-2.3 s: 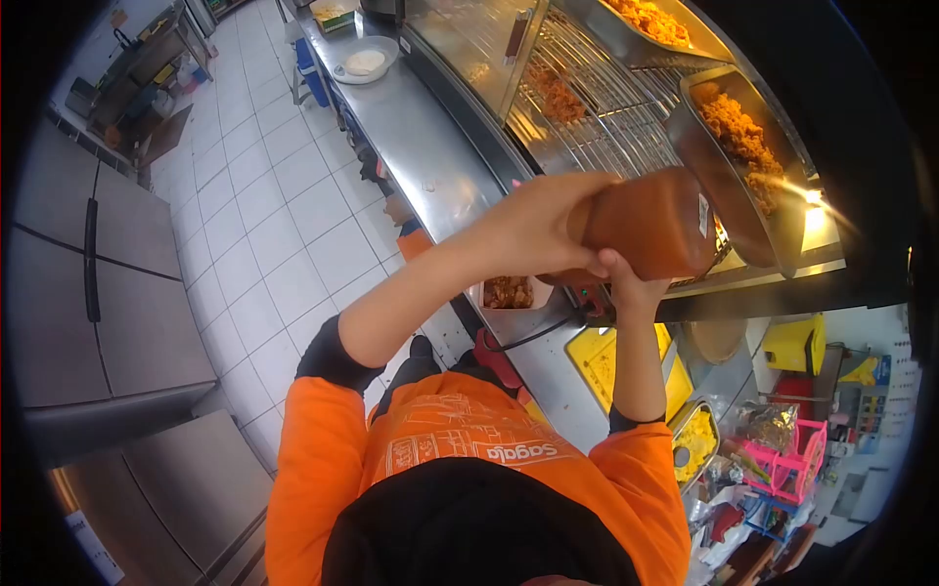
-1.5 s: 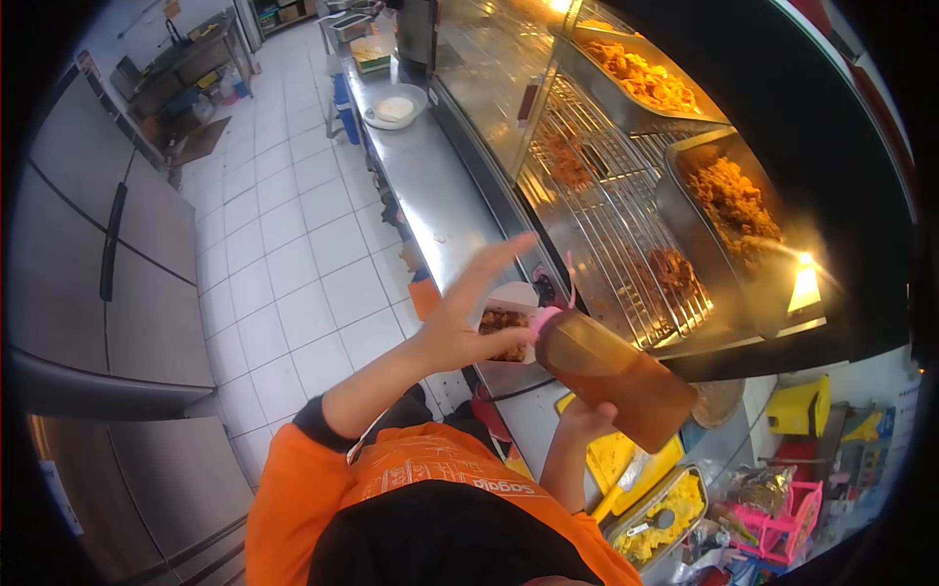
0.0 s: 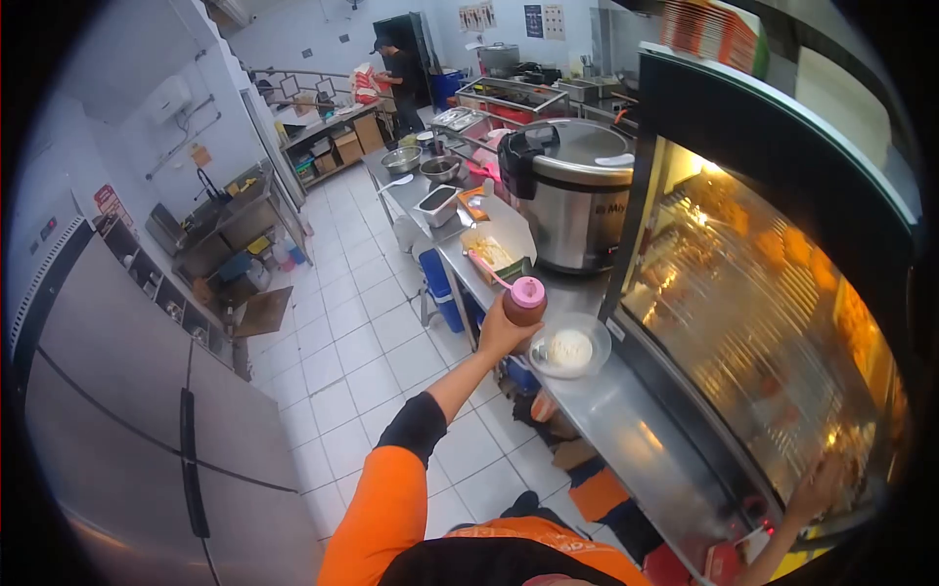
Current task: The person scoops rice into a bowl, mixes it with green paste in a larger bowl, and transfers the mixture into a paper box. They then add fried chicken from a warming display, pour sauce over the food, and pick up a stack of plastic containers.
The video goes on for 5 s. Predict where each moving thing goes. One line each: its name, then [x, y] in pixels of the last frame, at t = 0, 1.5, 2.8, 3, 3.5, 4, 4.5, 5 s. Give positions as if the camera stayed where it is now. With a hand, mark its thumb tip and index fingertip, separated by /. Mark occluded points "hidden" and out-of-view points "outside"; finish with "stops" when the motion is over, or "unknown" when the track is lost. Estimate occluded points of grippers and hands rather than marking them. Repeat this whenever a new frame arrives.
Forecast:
sauce squeeze bottle with pink cap: [522, 311] [542, 271] stops
stack of clear plastic containers: hidden hidden [511, 184] [502, 162] [500, 161] [520, 182] [515, 194] [507, 186]
single clear plastic container: hidden hidden hidden hidden [426, 168] [419, 195] stops
left hand: [540, 320]/[512, 287] [474, 380]/[454, 351] [382, 218]/[384, 215] [413, 180]/[417, 177] [425, 175]/[431, 158] [418, 203]/[425, 179] [421, 190]/[426, 168] [459, 168]/[467, 165]

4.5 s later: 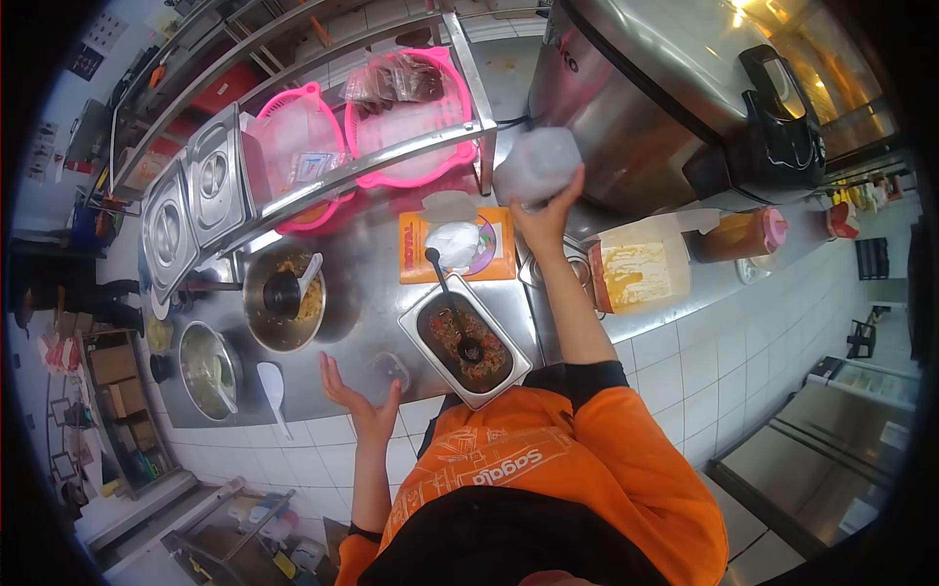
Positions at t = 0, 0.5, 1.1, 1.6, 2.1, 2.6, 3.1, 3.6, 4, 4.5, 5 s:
stack of clear plastic containers: [537, 167] [553, 177] [544, 181] [526, 162] [519, 162] [521, 166] [565, 174] [573, 201] [581, 217] [581, 236] [597, 253]
left hand: [397, 376]/[332, 353] [475, 270]/[482, 242] [519, 192]/[502, 170] [507, 160]/[531, 156] [511, 158]/[531, 155] [496, 177]/[512, 169] [493, 204]/[503, 190] [484, 272]/[470, 230] [484, 289]/[461, 228] [492, 327]/[452, 222] [489, 322]/[465, 242]
right hand: [509, 195]/[578, 158] [524, 205]/[605, 177] [523, 207]/[590, 176] [518, 187]/[575, 161] [511, 193]/[568, 161] [519, 195]/[579, 167] [546, 221]/[632, 174] [513, 287]/[539, 207] [507, 292]/[543, 220] [500, 330]/[543, 229] [512, 338]/[567, 239]

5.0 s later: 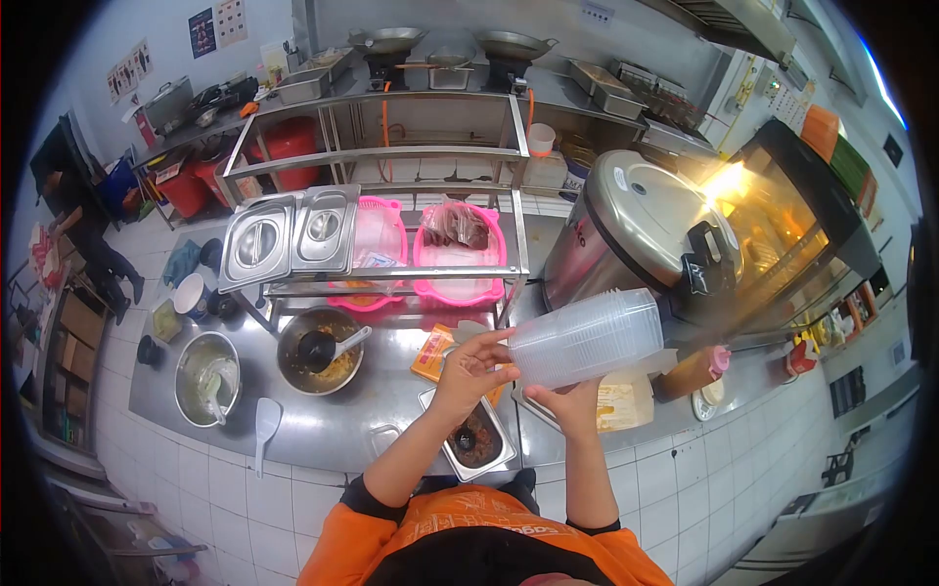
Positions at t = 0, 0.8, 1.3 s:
left hand: [515, 373]/[509, 325] [501, 379]/[501, 371] [509, 385]/[505, 380]
right hand: [530, 380]/[567, 333] [517, 389]/[545, 351] [527, 388]/[556, 346]

